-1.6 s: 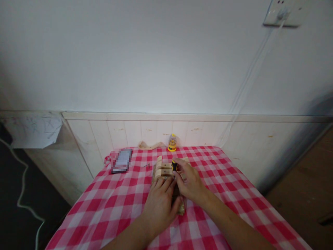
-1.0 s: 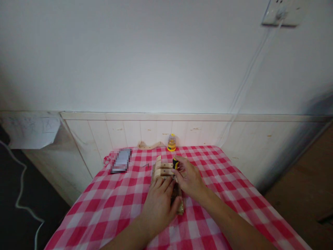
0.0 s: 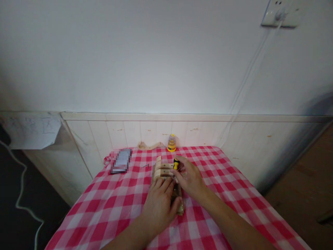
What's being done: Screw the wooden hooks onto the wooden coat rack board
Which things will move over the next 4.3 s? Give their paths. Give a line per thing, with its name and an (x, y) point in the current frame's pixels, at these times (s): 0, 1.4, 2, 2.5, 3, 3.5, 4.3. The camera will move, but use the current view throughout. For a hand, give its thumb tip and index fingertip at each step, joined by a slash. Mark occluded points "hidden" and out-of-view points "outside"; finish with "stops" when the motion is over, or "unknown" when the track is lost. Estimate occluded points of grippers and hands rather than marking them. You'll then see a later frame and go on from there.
yellow and black screwdriver: (175, 167) (165, 163) (162, 162) (165, 161) (166, 163) stops
left hand: (178, 195)/(179, 180) (167, 189)/(170, 187) (168, 191)/(170, 187) (168, 190)/(170, 184) (167, 191)/(171, 185) (165, 192)/(171, 183) (166, 191)/(172, 181)
right hand: (174, 168)/(173, 156) (166, 165)/(163, 151) (164, 165)/(158, 151) (165, 163)/(163, 149) (166, 166)/(164, 152) (167, 169)/(164, 155) (168, 169)/(166, 155)

